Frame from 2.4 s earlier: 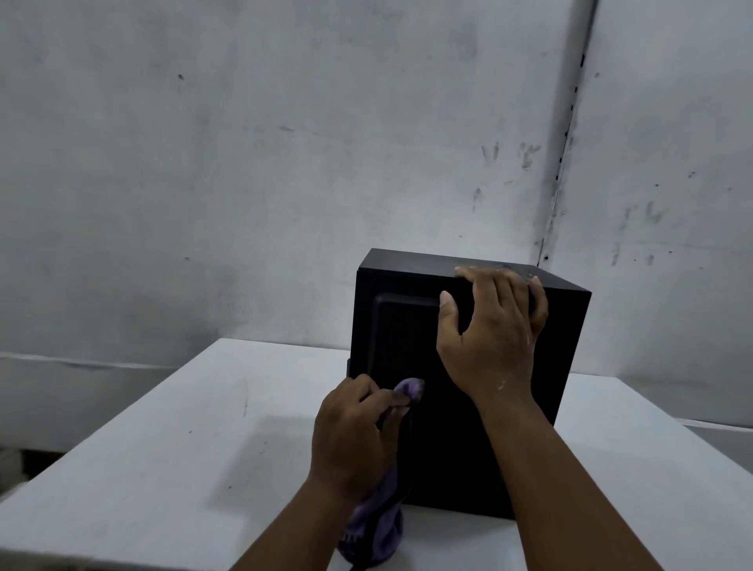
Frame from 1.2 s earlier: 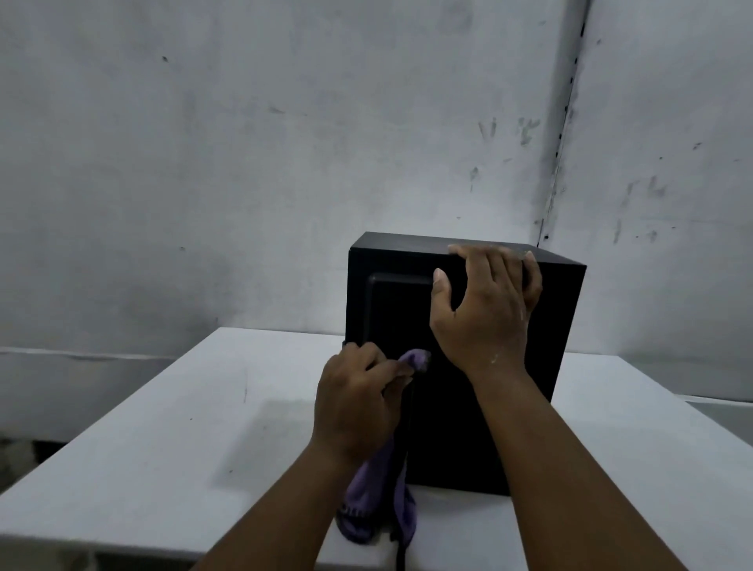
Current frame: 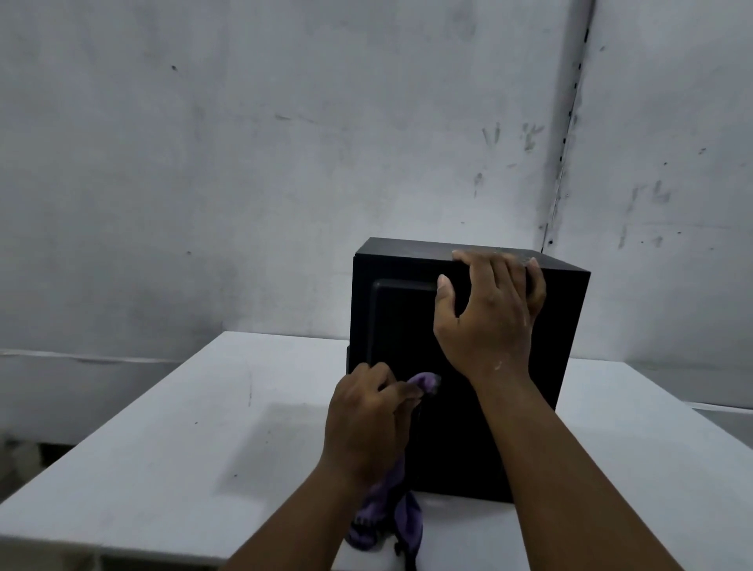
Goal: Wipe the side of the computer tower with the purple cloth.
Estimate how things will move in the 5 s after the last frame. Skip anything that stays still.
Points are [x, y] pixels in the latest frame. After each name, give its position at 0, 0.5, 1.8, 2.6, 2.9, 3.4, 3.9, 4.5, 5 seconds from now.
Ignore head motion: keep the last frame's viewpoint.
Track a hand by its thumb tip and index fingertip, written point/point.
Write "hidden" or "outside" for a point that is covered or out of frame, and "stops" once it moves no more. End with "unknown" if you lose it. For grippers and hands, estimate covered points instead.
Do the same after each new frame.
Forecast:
purple cloth: [389, 483] [392, 483] [393, 479] [395, 479] [390, 474] [392, 472] [397, 466] stops
left hand: [416, 390]/[416, 390] [416, 390]/[415, 392] [413, 392]/[406, 388] [411, 394]/[405, 391] [417, 389]/[412, 387] [419, 386]/[418, 382] [418, 374]/[411, 375] [421, 380]/[415, 379] [425, 381]/[419, 380]

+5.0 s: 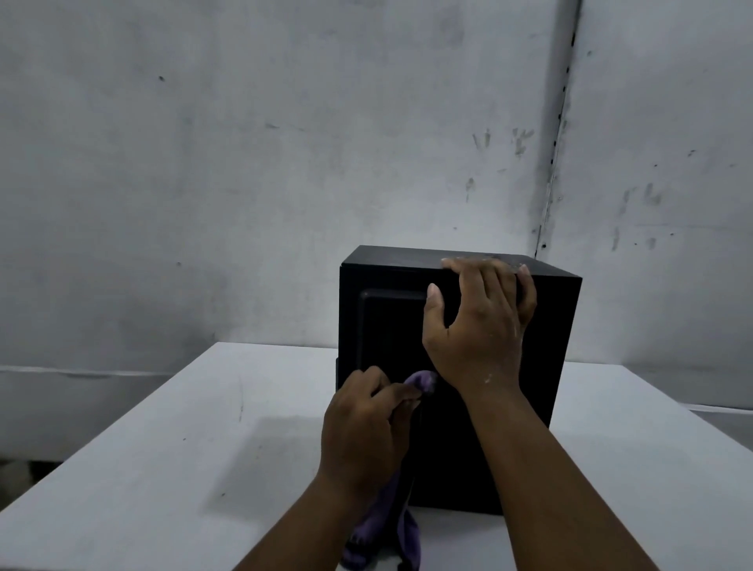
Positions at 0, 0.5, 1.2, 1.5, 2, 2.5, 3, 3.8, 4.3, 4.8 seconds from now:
purple cloth: [389, 487] [390, 492] [391, 500] [392, 502] [387, 487] [388, 488] [388, 488] [401, 511] [401, 510] [382, 459]
left hand: [416, 393]/[410, 391] [413, 397]/[407, 396] [410, 410]/[406, 409] [411, 417]/[408, 415] [407, 390]/[400, 392] [408, 395]/[403, 393] [408, 395]/[403, 392] [404, 450]/[403, 445] [411, 434]/[409, 439] [413, 336]/[421, 323]
right hand: [438, 289]/[451, 266] [439, 289]/[450, 266] [439, 289]/[450, 266] [439, 289]/[450, 265] [439, 287]/[450, 265] [440, 288]/[451, 265] [440, 288]/[451, 266] [440, 287]/[452, 266] [440, 287]/[451, 264] [418, 358]/[419, 333]

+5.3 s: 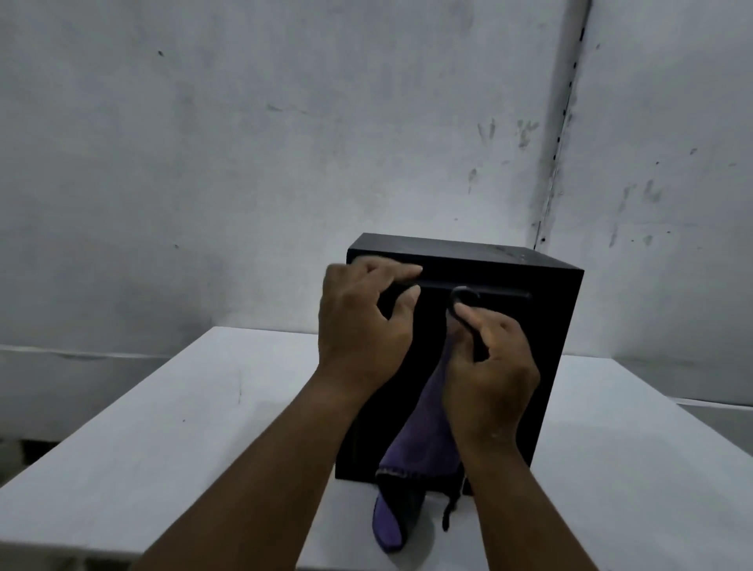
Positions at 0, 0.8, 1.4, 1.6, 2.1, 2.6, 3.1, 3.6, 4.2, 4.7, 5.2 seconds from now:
purple cloth: [424, 433] [393, 483] [399, 499] [418, 467] [413, 483] [408, 497] [410, 506] [418, 506] [425, 507] [430, 513] [439, 511]
left hand: [413, 286]/[419, 267] [413, 278]/[397, 255] stops
right hand: [456, 322]/[460, 309] [393, 407]/[385, 400] [402, 433]/[400, 418] [451, 373]/[448, 365] [433, 395]/[432, 389] [423, 431]/[421, 422] [426, 454]/[418, 445] [444, 446]/[431, 450] [447, 449]/[444, 448] [454, 452]/[448, 460] [473, 455]/[467, 462]

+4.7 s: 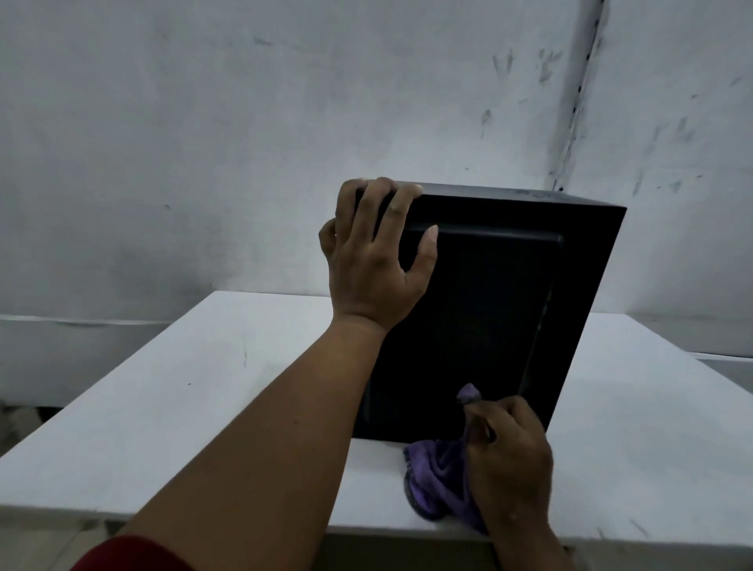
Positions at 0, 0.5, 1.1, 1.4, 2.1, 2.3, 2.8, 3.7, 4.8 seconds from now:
purple cloth: [448, 469] [458, 467] [461, 476] [480, 465] [475, 480] [486, 473] [474, 458] [475, 442] [424, 416]
left hand: [424, 226]/[409, 194] [425, 226]/[408, 194] [425, 226]/[408, 194] [424, 228]/[409, 194] [424, 228]/[409, 194] [426, 227]/[410, 193] [425, 227]/[409, 193] [424, 229]/[409, 193] [424, 301]/[434, 288]
right hand: [473, 409]/[467, 417] [494, 411]/[487, 418] [499, 446]/[490, 435] [545, 418]/[537, 405] [521, 446]/[520, 436] [542, 427]/[539, 417] [512, 399]/[508, 388] [517, 372]/[513, 363] [429, 298]/[417, 275]

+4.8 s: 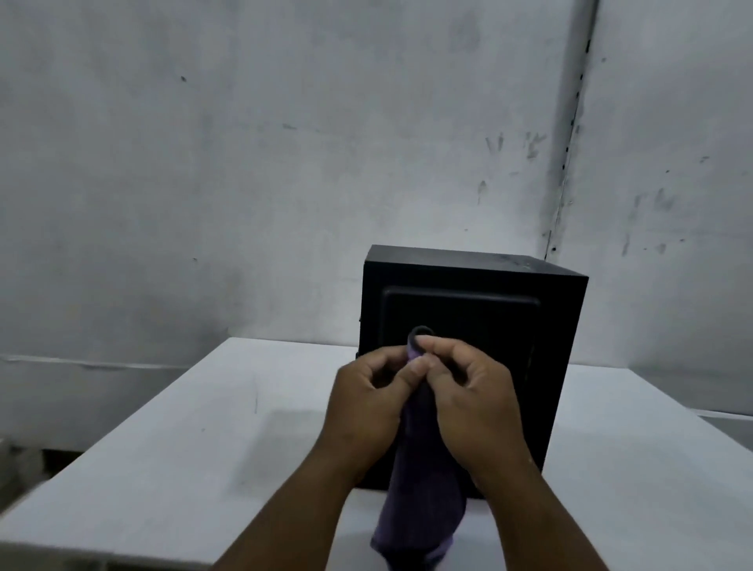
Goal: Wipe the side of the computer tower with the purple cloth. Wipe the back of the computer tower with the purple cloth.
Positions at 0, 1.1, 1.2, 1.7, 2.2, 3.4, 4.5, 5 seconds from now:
purple cloth: [420, 465] [339, 420] [344, 421] [361, 434] [423, 418] [419, 396] [431, 396] [431, 392]
black computer tower: [465, 377] [452, 374] [452, 375] [434, 369] [475, 366] stops
left hand: [420, 360]/[429, 348] [337, 303]/[342, 309] [347, 307]/[353, 312] [365, 324]/[369, 332] [422, 304]/[417, 309] [432, 289]/[431, 282] [456, 286]/[455, 279] [450, 276]/[446, 271]
right hand: [425, 357]/[414, 338] [416, 316]/[426, 268] [398, 304]/[432, 271] [422, 304]/[463, 266] [457, 302]/[461, 260] [464, 270]/[473, 268] [486, 264]/[486, 273] [489, 266]/[484, 270]

